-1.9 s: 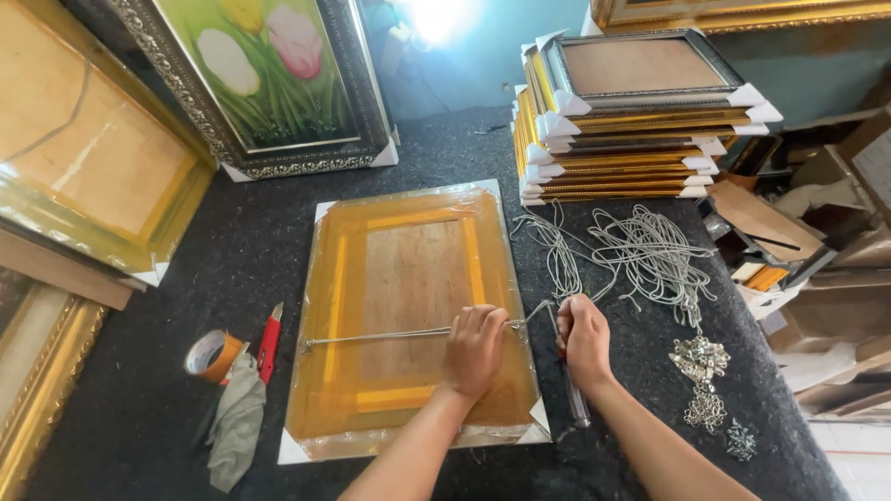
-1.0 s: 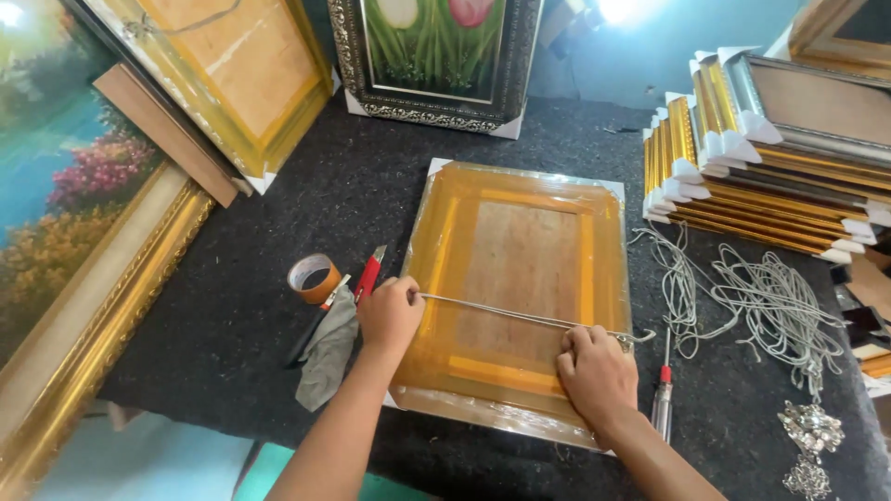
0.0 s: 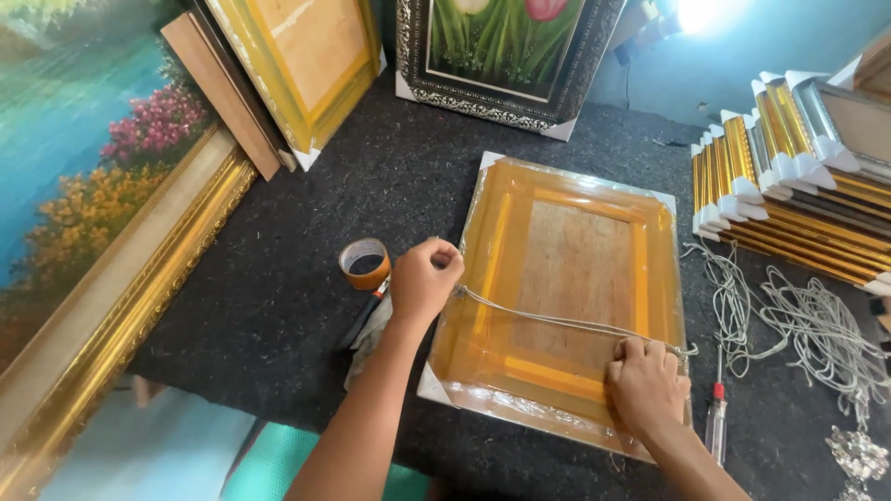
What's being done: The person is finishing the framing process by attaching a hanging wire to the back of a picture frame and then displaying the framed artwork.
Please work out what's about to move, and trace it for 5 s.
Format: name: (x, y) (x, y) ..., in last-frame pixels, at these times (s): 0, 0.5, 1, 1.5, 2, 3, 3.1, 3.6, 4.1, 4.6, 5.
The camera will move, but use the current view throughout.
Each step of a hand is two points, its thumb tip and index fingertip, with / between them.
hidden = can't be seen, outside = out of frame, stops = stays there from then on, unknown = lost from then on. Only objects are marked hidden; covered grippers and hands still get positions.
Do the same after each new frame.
grey hanging cord: (564, 321) (568, 319) (526, 300) (587, 290) (664, 347) (762, 395) (781, 407) (818, 406) (779, 297) (730, 303) (730, 303)
left hand: (458, 256)/(459, 263) (454, 275)/(459, 277) (576, 395)/(578, 395) (501, 282)/(548, 301) (651, 345)/(647, 369) (793, 357)/(791, 361) (800, 365)/(797, 368) (846, 345)/(845, 351) (833, 226)/(824, 230) (743, 303)/(707, 274) (693, 370)/(691, 327)
right hand: (620, 358)/(620, 359) (536, 364)/(538, 372) (527, 280)/(509, 290) (629, 267)/(621, 297) (706, 348)/(708, 384) (839, 444)/(809, 460) (874, 460)/(834, 478) outside (855, 369)/(813, 367) (807, 364)/(790, 343) (750, 401)/(755, 347)

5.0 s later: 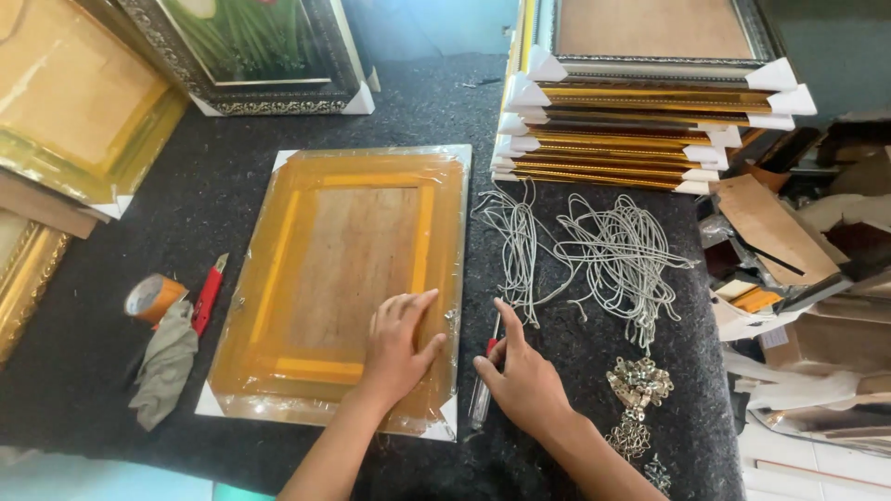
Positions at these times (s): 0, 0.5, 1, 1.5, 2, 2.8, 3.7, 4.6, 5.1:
screwdriver with clear and red handle: (489, 359) (481, 369) (484, 343) (505, 329) (524, 316) (493, 302) (461, 303) (442, 305) (445, 302)
left hand: (442, 337)/(435, 293) (436, 342)/(435, 317) (428, 354)/(430, 322) stops
right hand: (477, 361)/(498, 300) (450, 386)/(468, 369) (485, 356)/(479, 337) (504, 342)/(504, 323) (530, 319)/(522, 308) (472, 304)/(472, 295) (434, 308)/(439, 301) (410, 317)/(434, 307) (434, 326)/(412, 265)

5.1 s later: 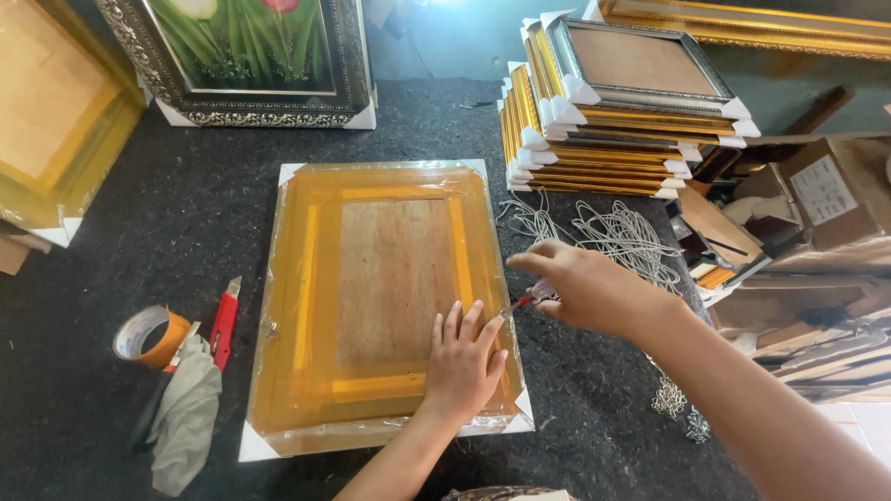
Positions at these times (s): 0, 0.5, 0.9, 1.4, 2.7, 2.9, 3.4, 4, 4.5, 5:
right hand: (540, 315)/(506, 263) (532, 315)/(517, 272) (527, 270)/(559, 287) (544, 303)/(540, 300) (536, 260)/(553, 271) (535, 301)/(531, 274) (517, 296)/(523, 229) (565, 282)/(520, 281) (557, 291)/(527, 294) (531, 268)/(542, 265)

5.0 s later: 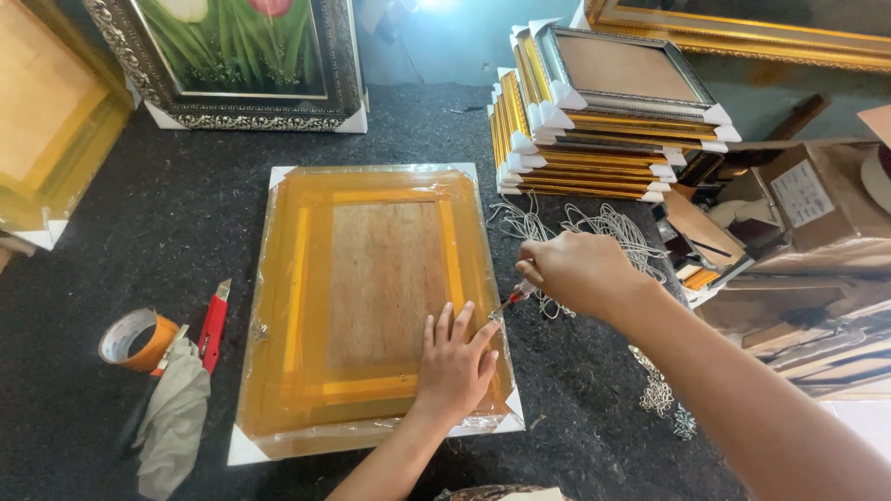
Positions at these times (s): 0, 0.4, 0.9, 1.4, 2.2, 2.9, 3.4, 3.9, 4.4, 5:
screwdriver with clear and red handle: (523, 289) (521, 288) (524, 282) (523, 277) (526, 284) (417, 292) (417, 292) (417, 292) (419, 278) (528, 280)
right hand: (521, 267)/(531, 265) (558, 284)/(504, 253) (517, 286)/(513, 256) (514, 286)/(522, 266) (551, 291)/(522, 256) (462, 289)/(465, 263) (492, 308)/(508, 316) (475, 279)/(502, 298) (417, 285)/(407, 273) (524, 288)/(522, 277)

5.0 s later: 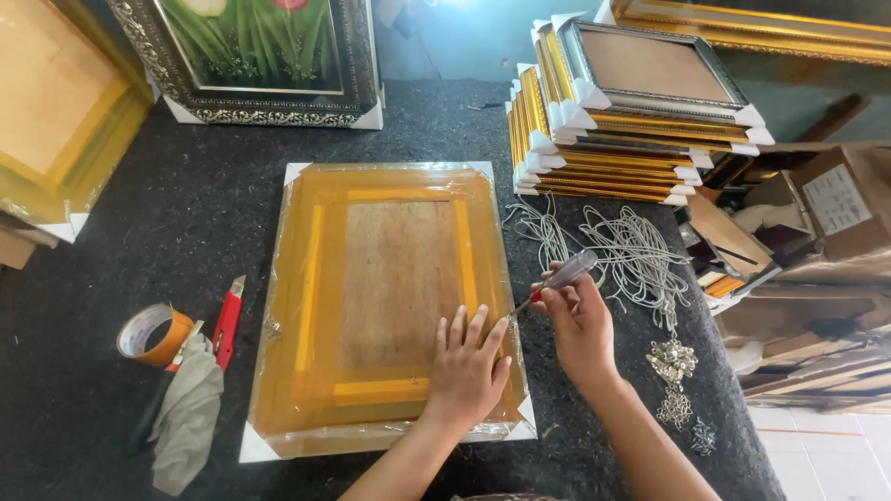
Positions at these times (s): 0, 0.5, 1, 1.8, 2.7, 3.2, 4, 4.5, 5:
screwdriver with clear and red handle: (550, 285) (545, 292) (547, 291) (552, 297) (557, 305) (548, 298) (549, 295) stops
right hand: (546, 293)/(544, 281) (541, 300)/(540, 290) (541, 297)/(543, 279) (536, 300)/(563, 294) (548, 297)/(565, 252) (582, 302)/(564, 299) (558, 279)/(560, 282) (574, 300)/(547, 268) (589, 300)/(547, 277)

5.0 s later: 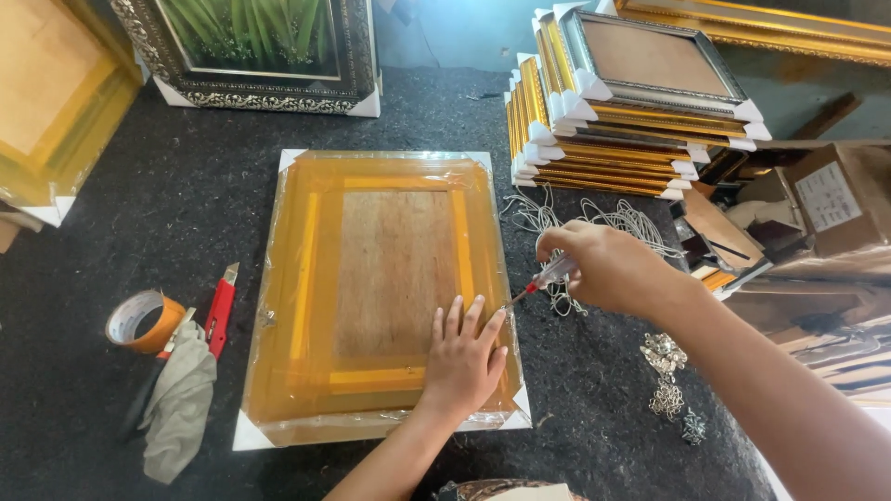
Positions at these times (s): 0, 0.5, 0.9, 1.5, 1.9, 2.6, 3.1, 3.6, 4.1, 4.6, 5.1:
screwdriver with clear and red handle: (539, 281) (550, 321) (549, 330) (524, 318) stops
small metal ring hanger: (507, 308) (507, 308) (507, 308) (488, 317) (483, 325) (483, 334) (551, 358) (681, 399) (704, 386) (646, 365) (578, 376)
small screw: hidden hidden hidden (491, 315) (488, 325) (503, 336) (654, 384) (704, 409) hidden hidden hidden
left hand: (504, 348)/(503, 314) (503, 348)/(503, 314) (504, 347)/(501, 315) (487, 326)/(485, 316) (482, 330)/(480, 330) (484, 336)/(479, 337) (534, 360)/(540, 360) (639, 399)/(650, 400) (662, 391)/(657, 382) (601, 374)/(588, 361) (552, 384)/(546, 378)
right hand: (582, 289)/(542, 266) (541, 321)/(548, 321) (526, 308)/(533, 290) (494, 316)/(490, 317) (490, 335)/(490, 324) (502, 340)/(507, 331) (653, 387)/(657, 387) (710, 414)/(704, 403) (723, 379)/(708, 368) (620, 367)/(611, 354) (553, 374)/(555, 356)

